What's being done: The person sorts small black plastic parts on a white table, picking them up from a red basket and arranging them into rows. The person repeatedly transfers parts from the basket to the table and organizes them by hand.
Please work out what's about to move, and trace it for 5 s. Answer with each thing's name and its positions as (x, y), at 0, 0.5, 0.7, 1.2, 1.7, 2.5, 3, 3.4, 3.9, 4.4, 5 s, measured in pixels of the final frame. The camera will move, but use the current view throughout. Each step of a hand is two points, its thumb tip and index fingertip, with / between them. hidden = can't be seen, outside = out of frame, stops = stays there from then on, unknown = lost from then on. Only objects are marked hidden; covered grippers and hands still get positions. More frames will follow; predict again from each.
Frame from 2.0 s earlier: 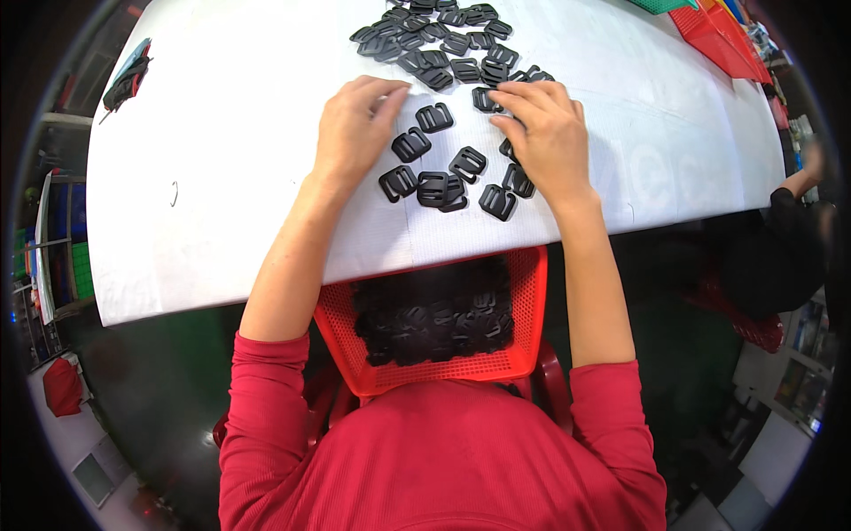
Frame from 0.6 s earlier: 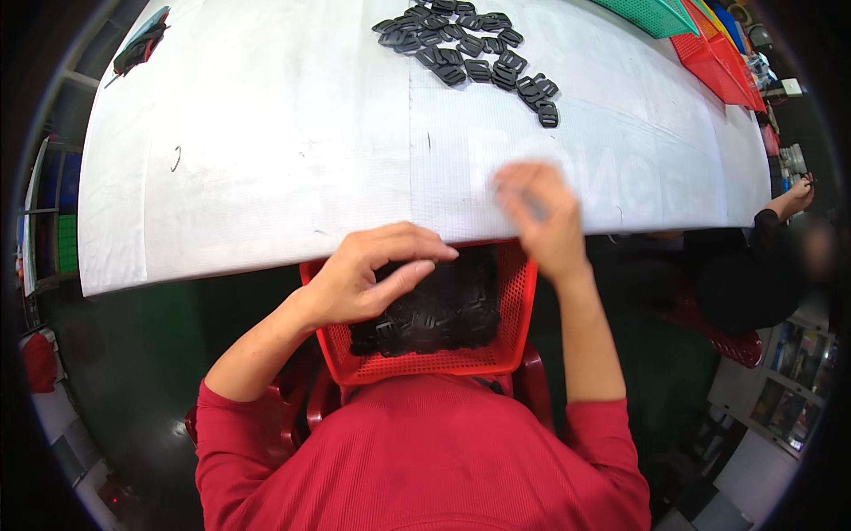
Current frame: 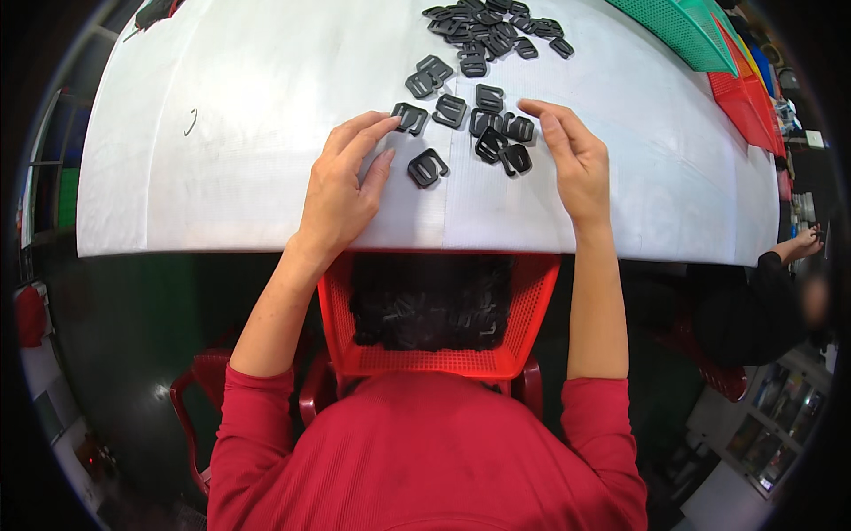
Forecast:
black plastic buckle: (427, 167) (435, 176) (421, 193) (421, 193) (421, 193) (421, 193) (421, 193) (421, 193) (421, 193) hidden hidden
black plastic buckle: (410, 118) (410, 118) (410, 118) (427, 149) (426, 159) (426, 159) (426, 159) (426, 159) (426, 159) hidden hidden
black plastic buckle: (449, 110) (449, 110) (449, 110) (449, 110) (444, 110) (443, 128) (443, 128) (443, 128) (443, 128) hidden hidden
black plastic buckle: hidden hidden hidden hidden hidden hidden (516, 127) (537, 131) hidden hidden hidden
left hand: (386, 153)/(400, 120) (423, 193)/(430, 163) (410, 160)/(418, 130) (411, 143)/(412, 128) (422, 102)/(425, 83) (424, 64)/(422, 42) (476, 106)/(484, 82) (489, 128)/(488, 110) (426, 188)/(450, 63) (393, 387)/(456, 261) (450, 71)/(458, 37)
right hand: (541, 116)/(523, 107) (486, 162)/(491, 146) (483, 161)/(488, 142) (455, 130)/(457, 110) (452, 123)/(453, 108) (480, 101)/(484, 93) (508, 138)/(515, 118) (525, 150)/(533, 131) (468, 117)/(484, 69) (466, 315)/(458, 267) (457, 61)/(460, 28)

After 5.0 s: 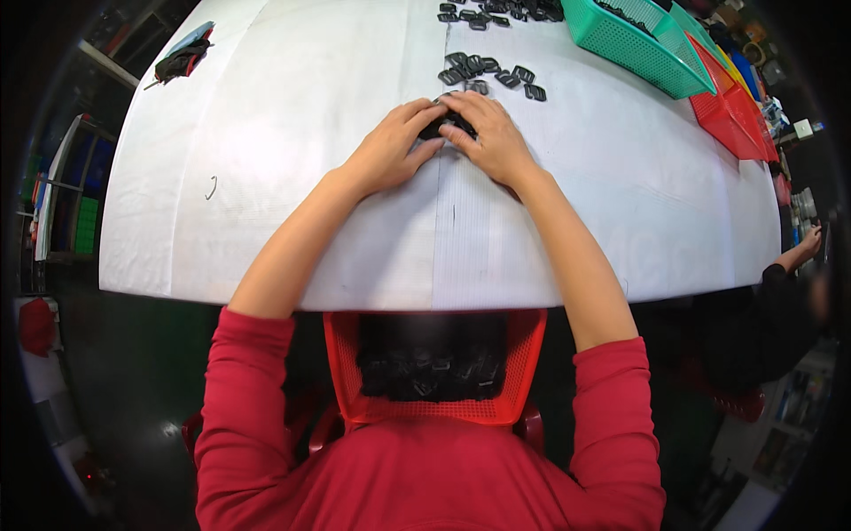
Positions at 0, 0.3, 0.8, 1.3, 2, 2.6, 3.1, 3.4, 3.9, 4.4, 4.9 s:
black plastic buckle: hidden (442, 197) (411, 226) (410, 235) (393, 229) stops
black plastic buckle: hidden hidden (501, 199) (501, 199) (497, 199) (495, 199) (474, 208) stops
left hand: (436, 143)/(442, 108) (390, 247)/(417, 223) (391, 246)/(393, 216) (399, 232)/(407, 204) (375, 198)/(381, 180) (336, 189)/(342, 166) (349, 203)/(355, 179) (386, 212)/(370, 170) (445, 127)/(444, 126) (458, 77)/(462, 59) (464, 81)/(470, 55)
right hand: (443, 132)/(444, 99) (475, 238)/(472, 220) (432, 241)/(422, 221) (435, 263)/(433, 244) (465, 166)/(458, 151) (489, 208)/(495, 189) (518, 245)/(510, 222) (504, 235)/(505, 216) (468, 105)/(465, 89) (466, 129)/(462, 119) (493, 77)/(480, 54)

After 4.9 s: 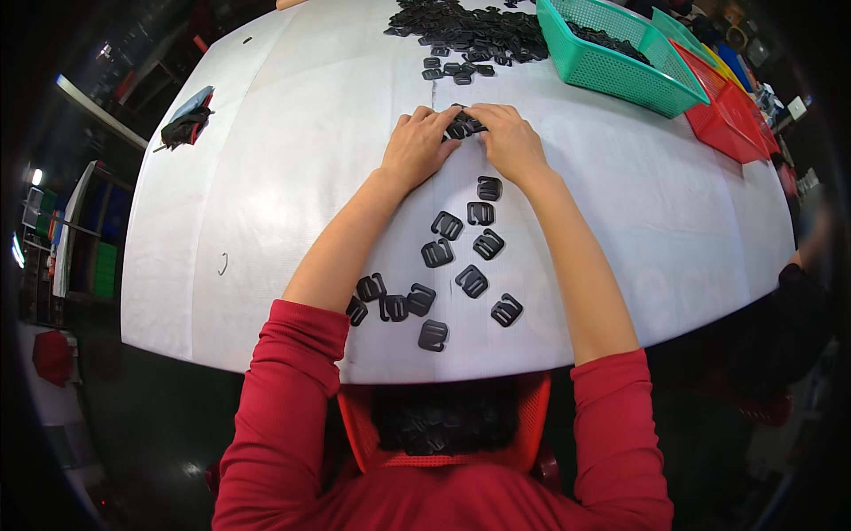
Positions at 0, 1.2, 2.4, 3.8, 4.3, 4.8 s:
black plastic buckle: (437, 254) (437, 254) (430, 270) hidden hidden hidden
left hand: (455, 141)/(458, 113) (456, 121)/(457, 119) (430, 204)/(447, 201) (414, 341)/(421, 300) (447, 105)/(412, 67) (445, 40)/(415, 23)
right hand: (483, 134)/(467, 112) (498, 147)/(494, 133) (456, 209)/(448, 204) (500, 331)/(494, 309) (526, 52)/(556, 48) (504, 21)/(518, 16)

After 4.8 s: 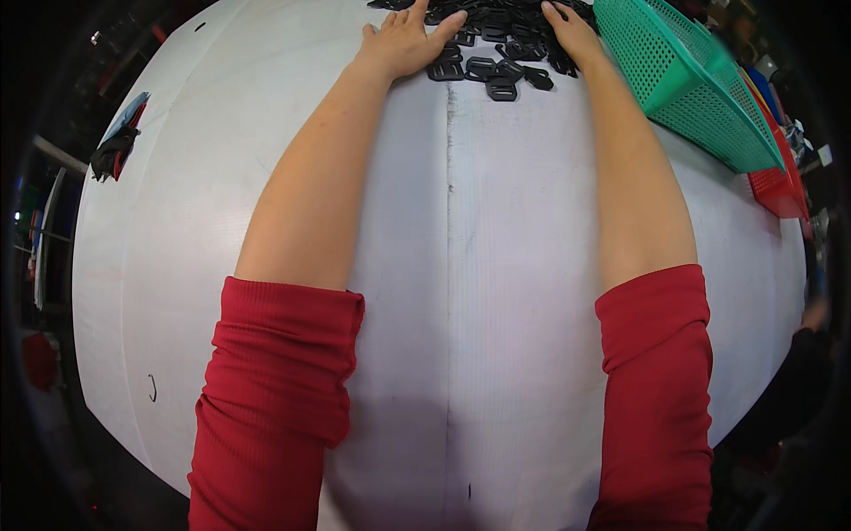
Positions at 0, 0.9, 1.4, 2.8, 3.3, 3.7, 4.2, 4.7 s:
bunch of black plastic buckles: (495, 33) (466, 57) (452, 82) (441, 488) stops
black plastic buckle: hidden hidden hidden (377, 496) (406, 516) stops
black plastic buckle: hidden hidden hidden (428, 486) (428, 486) (435, 482) (405, 497) (405, 497)
left hand: (460, 21)/outside (411, 3)/outside (432, 14)/(441, 23) (378, 518)/(379, 515) (408, 509)/(405, 497) (432, 484)/(430, 471) (369, 486)/(371, 474) (374, 494)/(383, 486)
right hand: (544, 6)/(558, 4) (526, 11)/(554, 5) (460, 21)/(451, 24) outside (499, 476)/(507, 467) (485, 477)/(495, 463) (524, 474)/(526, 461) (525, 513)/(536, 497)

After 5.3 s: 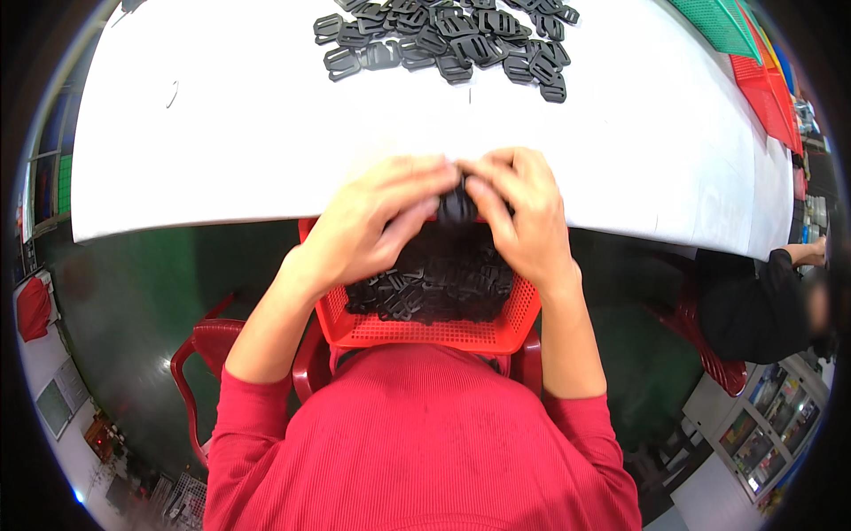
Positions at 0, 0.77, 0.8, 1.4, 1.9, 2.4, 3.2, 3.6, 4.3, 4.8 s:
black plastic buckle: (553, 88) (553, 88) (553, 88) (557, 83) (549, 128) (549, 128) (549, 128) hidden hidden hidden
black plastic buckle: hidden hidden hidden hidden hidden (502, 119) (472, 146) stops
black plastic buckle: hidden hidden hidden hidden hidden (529, 83) (529, 83) (517, 98) (494, 111) (494, 111)
left hand: (424, 202)/(452, 175) (513, 90)/(516, 81) (514, 94)/(516, 86) (520, 98)/(524, 87) (504, 50)/(524, 22) (482, 134)/(499, 115) (538, 73)/(507, 59) (465, 55)/(459, 48) (458, 94)/(461, 71) (461, 80)/(467, 56)
right hand: (471, 189)/(469, 165) (588, 110)/(590, 100) (586, 112)/(591, 100) (558, 106)/(566, 88) (562, 99)/(567, 74) (540, 82)/(544, 62) (574, 117)/(579, 94) (516, 122)/(526, 112) (488, 71)/(503, 42) (537, 80)/(540, 81)

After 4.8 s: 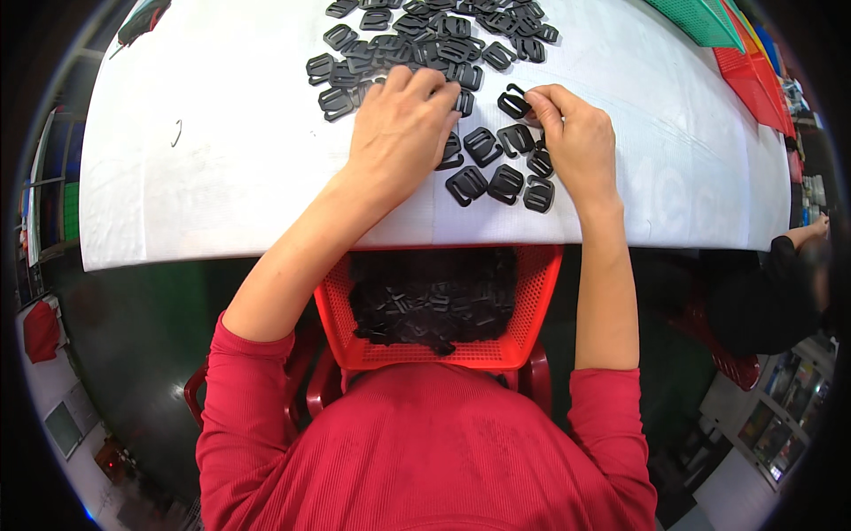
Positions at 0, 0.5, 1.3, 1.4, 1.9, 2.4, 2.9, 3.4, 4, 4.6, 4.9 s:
black plastic buckle: (497, 56) (542, 87) hidden hidden hidden hidden hidden hidden hidden hidden hidden
black plastic buckle: hidden hidden hidden hidden hidden (480, 144) (454, 177) stops
black plastic buckle: hidden hidden hidden hidden hidden (511, 130) (522, 146) (523, 170) stops
black plastic buckle: hidden hidden hidden hidden hidden hidden (506, 127) (513, 130) (487, 152) stops
black plastic buckle: hidden hidden hidden hidden hidden (550, 111) (550, 111) (550, 111) (568, 112) (573, 110) (562, 117)
left hand: (453, 112)/(457, 88) (419, 138)/(432, 115) (395, 300)/(437, 256) (379, 250)/(412, 219) (412, 170)/(428, 147) (466, 165)/(470, 138) (473, 124)/(479, 98) (496, 142)/(509, 119) (513, 99)/(520, 79) (413, 124)/(419, 102) (389, 166)/(399, 132)
right hand: (525, 105)/(528, 105) (549, 79)/(546, 66) (467, 282)/(450, 252) (475, 247)/(458, 233) (442, 134)/(436, 106) (506, 151)/(513, 127) (509, 156)/(523, 129) (535, 154)/(549, 133) (548, 132)/(562, 111) (510, 151)/(519, 128) (533, 140)/(558, 95)

